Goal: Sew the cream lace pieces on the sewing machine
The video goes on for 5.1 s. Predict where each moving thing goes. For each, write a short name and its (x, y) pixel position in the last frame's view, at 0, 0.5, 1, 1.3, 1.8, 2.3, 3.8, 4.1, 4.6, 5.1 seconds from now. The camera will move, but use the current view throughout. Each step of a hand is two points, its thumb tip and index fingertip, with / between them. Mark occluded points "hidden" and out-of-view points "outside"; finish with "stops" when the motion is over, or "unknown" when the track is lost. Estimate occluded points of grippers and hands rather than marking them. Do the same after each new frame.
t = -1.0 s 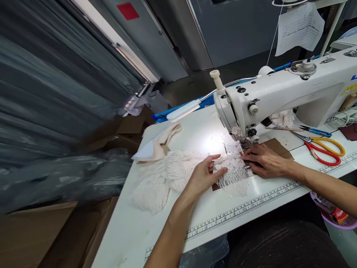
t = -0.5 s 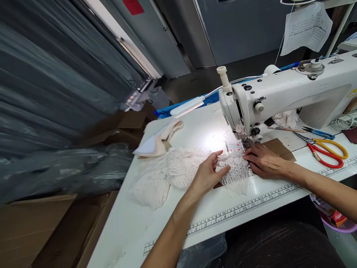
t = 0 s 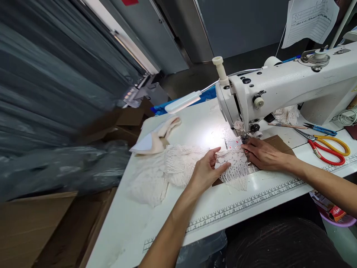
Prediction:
cream lace piece: (234, 165) (234, 165) (233, 165) (234, 166) (234, 166) (234, 165) (238, 155) (237, 154) (236, 152) (235, 148)
left hand: (229, 163)/(221, 149) (231, 163)/(223, 150) (229, 162)/(222, 150) (229, 164)/(222, 150) (226, 159)/(221, 149) (225, 157)/(224, 150) (242, 156)/(243, 145) (242, 156)/(244, 145) (243, 156)/(244, 144) (244, 158)/(245, 152)
right hand: (249, 154)/(240, 149) (251, 157)/(241, 157) (254, 165)/(241, 166) (254, 165)/(242, 165) (254, 165)/(244, 166) (253, 166)/(243, 165) (252, 158)/(243, 158) (253, 157)/(242, 157) stops

